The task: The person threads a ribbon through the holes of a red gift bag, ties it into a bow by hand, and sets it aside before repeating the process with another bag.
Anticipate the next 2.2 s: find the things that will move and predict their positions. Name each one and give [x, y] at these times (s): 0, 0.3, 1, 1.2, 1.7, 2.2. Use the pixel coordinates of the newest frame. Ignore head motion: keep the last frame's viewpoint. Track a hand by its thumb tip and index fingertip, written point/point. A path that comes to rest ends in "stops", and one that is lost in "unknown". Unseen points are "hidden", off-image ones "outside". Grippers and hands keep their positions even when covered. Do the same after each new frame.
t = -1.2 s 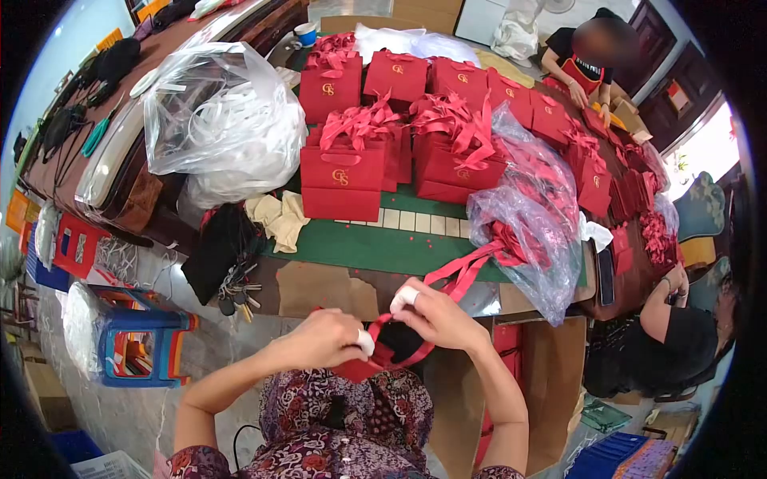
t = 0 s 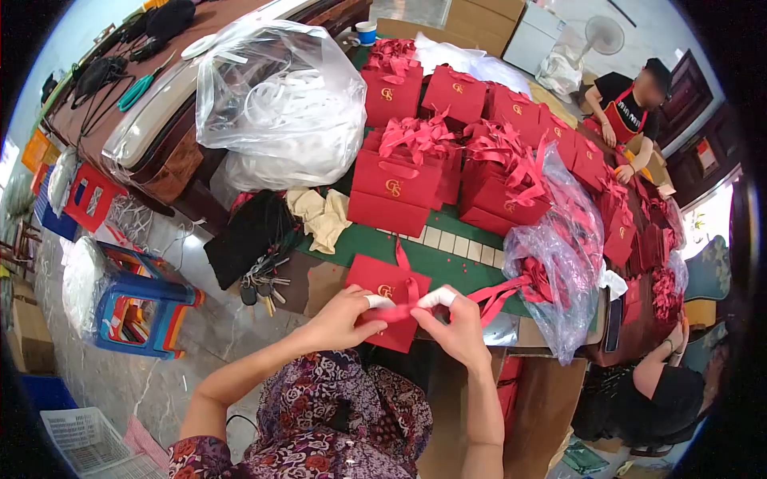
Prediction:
red gift bag with gold logo: [386, 302] [386, 302] [378, 303] [381, 309] [380, 325] [386, 330]
red ribbon: [401, 311] [399, 310] [411, 283] [404, 265] [418, 280] [423, 287]
left hand: [382, 326]/[392, 306] [378, 320]/[391, 303] [363, 271]/[365, 251] [366, 281]/[369, 263] [374, 298]/[375, 290] [387, 307]/[380, 294]
right hand: [415, 313]/[423, 306] [411, 315]/[419, 309] [395, 300]/[397, 293] [394, 296]/[397, 290] [389, 303]/[395, 299] [392, 313]/[397, 301]

